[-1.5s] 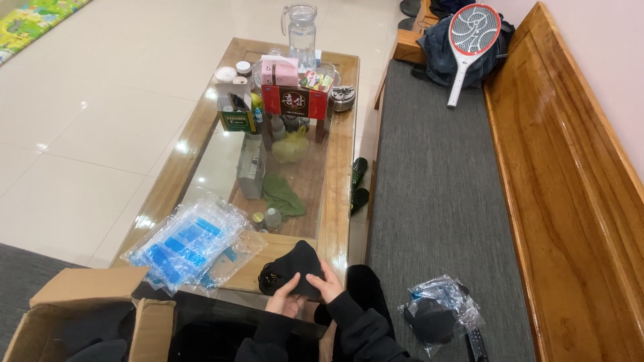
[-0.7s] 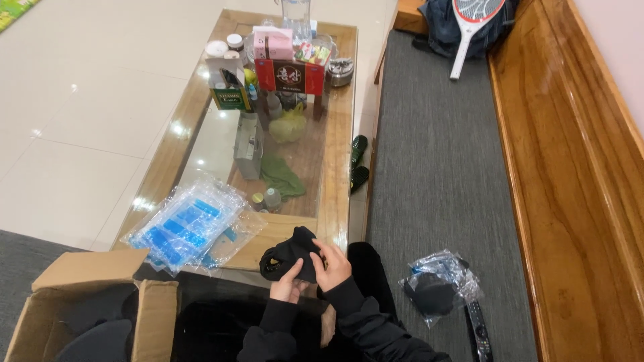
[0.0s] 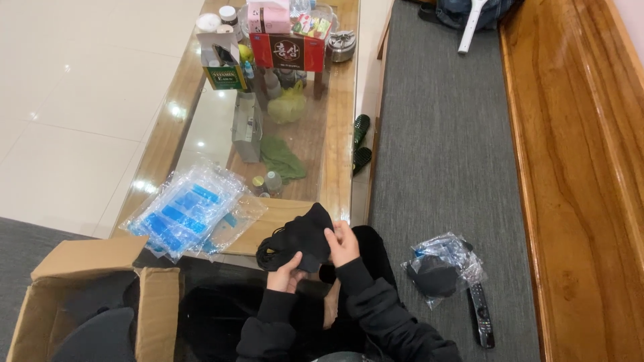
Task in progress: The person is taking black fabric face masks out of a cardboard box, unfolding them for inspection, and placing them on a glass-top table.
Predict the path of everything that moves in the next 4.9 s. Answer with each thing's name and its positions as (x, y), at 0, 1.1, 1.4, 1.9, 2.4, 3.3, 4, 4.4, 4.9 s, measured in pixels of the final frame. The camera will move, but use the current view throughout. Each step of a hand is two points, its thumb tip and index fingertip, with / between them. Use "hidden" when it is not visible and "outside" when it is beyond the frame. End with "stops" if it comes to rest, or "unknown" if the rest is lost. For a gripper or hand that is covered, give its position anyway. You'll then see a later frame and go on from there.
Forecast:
stack of black face masks: (284, 251) (284, 254) (285, 253) (287, 254) (284, 250) (280, 255) (269, 258) (280, 269) (284, 259)
black face mask: (305, 234) (327, 230) (326, 229) (328, 226) (328, 226) (328, 226) hidden hidden hidden
black face mask: hidden hidden hidden hidden (293, 245) (298, 245) (318, 224) (318, 238) (321, 238)
left hand: (298, 256)/(298, 249) (295, 258)/(287, 254) (296, 259)/(287, 254) (300, 260)/(290, 257) (301, 256)/(283, 249) (302, 259)/(289, 246) (282, 265)/(271, 253) (289, 281)/(285, 268) (301, 266)/(286, 255)
right hand: (327, 231)/(328, 229) (337, 237)/(343, 224) (336, 238)/(342, 224) (326, 237)/(326, 230) (310, 257)/(314, 234) (325, 247)/(330, 242) (336, 226)/(340, 224) (332, 248)/(336, 236) (328, 255)/(323, 247)

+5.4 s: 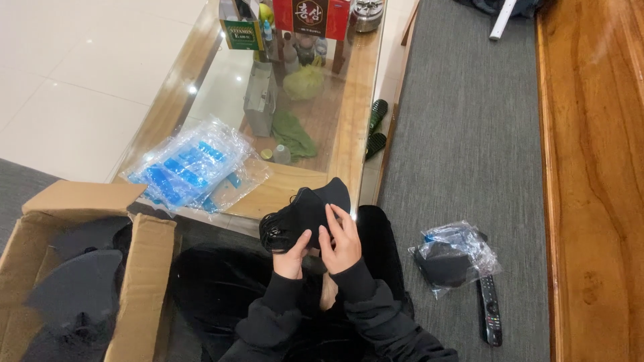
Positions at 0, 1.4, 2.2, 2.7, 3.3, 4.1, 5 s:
stack of black face masks: (291, 224) (287, 234) (289, 224) (296, 239) (278, 235) (278, 233) (286, 235)
black face mask: (300, 217) (328, 201) (328, 197) (328, 197) (328, 197) hidden hidden
black face mask: hidden hidden hidden (303, 234) (289, 230) (326, 200) (325, 200)
left hand: (314, 231)/(296, 219) (303, 241)/(288, 233) (307, 230)/(290, 223) (319, 246)/(299, 234) (304, 240)/(289, 230) (295, 236)/(280, 230) (303, 241)/(287, 232)
right hand: (321, 227)/(326, 204) (339, 210)/(350, 198) (335, 214)/(331, 209) (316, 219)/(318, 200) (312, 232)/(313, 228) (341, 208)/(346, 207) (338, 211)/(341, 205)

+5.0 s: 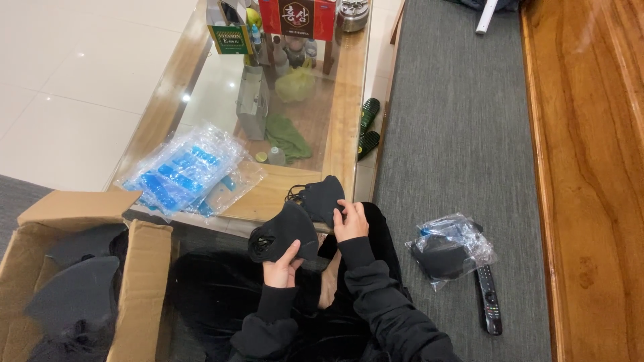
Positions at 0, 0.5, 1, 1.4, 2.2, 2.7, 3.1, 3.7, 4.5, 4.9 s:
stack of black face masks: (285, 235) (284, 233) (287, 233) (283, 233) (279, 226) (266, 233) (278, 233) (282, 231) (288, 241) (273, 239)
black face mask: hidden hidden (296, 227) (291, 225) (281, 238) (322, 200) stops
black face mask: hidden hidden hidden hidden hidden hidden hidden hidden (295, 236) (281, 235)
left hand: (302, 241)/(286, 233) (300, 237)/(287, 229) (308, 242)/(290, 231) (306, 238)/(284, 229) (294, 238)/(281, 230) (284, 235)/(269, 231) (296, 241)/(282, 235) (300, 237)/(286, 230) (307, 243)/(286, 235) (299, 240)/(284, 232)
right hand: (335, 211)/(338, 204) (334, 213)/(337, 204) (312, 219)/(310, 203) (303, 226)/(307, 203) (306, 230)/(303, 226) (338, 210)/(342, 206) (335, 212)/(344, 200) (334, 213)/(339, 202) (308, 219)/(308, 212) (304, 231)/(303, 226)

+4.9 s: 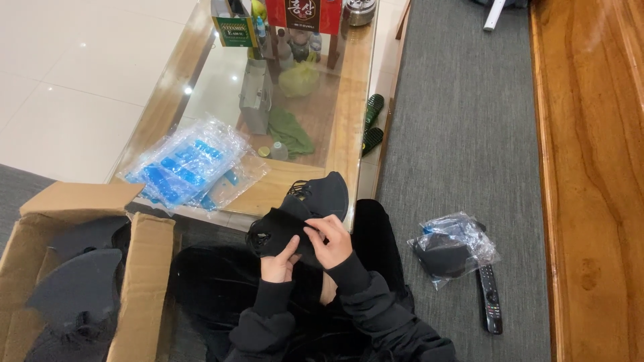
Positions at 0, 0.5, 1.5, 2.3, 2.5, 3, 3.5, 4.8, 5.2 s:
stack of black face masks: (275, 235) (270, 230) (285, 231) (290, 235) (290, 237) (282, 226) (269, 231) (285, 232) (289, 231)
black face mask: (284, 231) (325, 197) (325, 197) (325, 190) (325, 190) (325, 190) hidden hidden hidden
black face mask: hidden hidden hidden (297, 229) (296, 231) (283, 232) (325, 197) (325, 197) (327, 189)
left hand: (301, 237)/(285, 229) (288, 233)/(271, 229) (299, 237)/(285, 231) (312, 242)/(293, 232) (309, 242)/(294, 233) (300, 238)/(287, 230) (287, 234)/(268, 230) (293, 242)/(290, 235) (305, 238)/(291, 231)
right hand: (306, 227)/(305, 222) (340, 207)/(343, 206) (335, 209)/(340, 199) (306, 216)/(308, 197) (307, 217)/(307, 209) (306, 230)/(305, 224) (339, 204)/(341, 203) (339, 208)/(341, 198) (320, 206)/(318, 199)

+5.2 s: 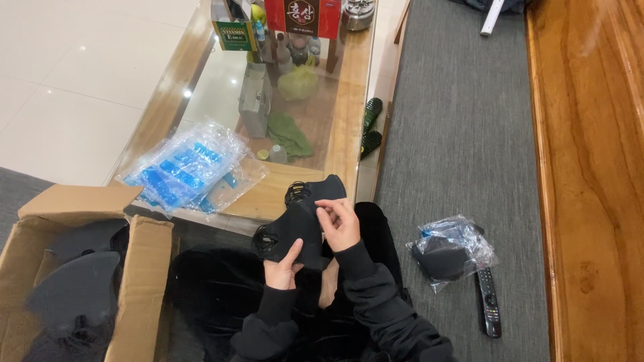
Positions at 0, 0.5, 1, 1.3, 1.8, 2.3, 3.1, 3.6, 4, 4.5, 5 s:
stack of black face masks: (289, 234) (290, 242) (274, 234) (266, 233) (272, 235) (284, 237) (284, 235) (293, 244) (287, 242) (280, 232) (268, 237)
black face mask: hidden (298, 237) (281, 229) (303, 208) (324, 199) (324, 200) (324, 200) (326, 197) (326, 197) (326, 197) hidden
black face mask: hidden hidden hidden hidden hidden hidden hidden (300, 240) (294, 238) (281, 238) (325, 199)
left hand: (305, 241)/(290, 235) (312, 247)/(296, 239) (295, 239)/(280, 232) (284, 237)/(267, 231) (289, 240)/(273, 232) (293, 248)/(289, 239) (292, 246)/(288, 239) (305, 253)/(300, 244) (299, 249)/(295, 245) (292, 248)/(284, 238) (278, 247)/(270, 237)
right hand: (320, 210)/(317, 203) (308, 218)/(307, 214) (299, 234)/(301, 228) (319, 215)/(324, 208) (338, 209)/(343, 206) (337, 212)/(345, 201) (338, 212)/(341, 201) (312, 223)/(310, 205) (306, 232)/(308, 221) (308, 234)/(305, 226) (340, 209)/(345, 204)

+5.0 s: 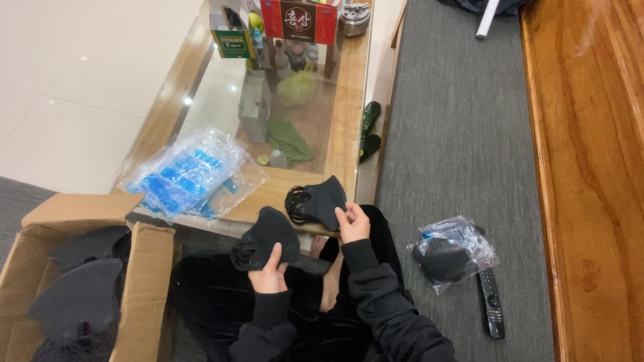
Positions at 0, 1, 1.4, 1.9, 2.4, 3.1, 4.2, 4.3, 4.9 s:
stack of black face masks: (267, 239) (283, 242) (285, 241) (292, 242) (293, 247) (275, 239) (279, 238) stops
black face mask: hidden hidden hidden (300, 238) (300, 241) (281, 234) (322, 201) stops
left hand: (277, 249)/(269, 239) (293, 253)/(287, 243) (294, 252)/(288, 243) (301, 253)/(296, 244) (305, 255)/(300, 247) (290, 250)/(283, 241) (296, 245)/(279, 237) (297, 246)/(280, 238) (294, 252)/(287, 242)
right hand: (338, 211)/(343, 206) (335, 214)/(337, 202) (336, 213)/(339, 201) (320, 220)/(319, 211) (310, 228)/(310, 214) (302, 241)/(304, 231) (337, 209)/(343, 207) (337, 209)/(344, 208) (337, 213)/(344, 202)

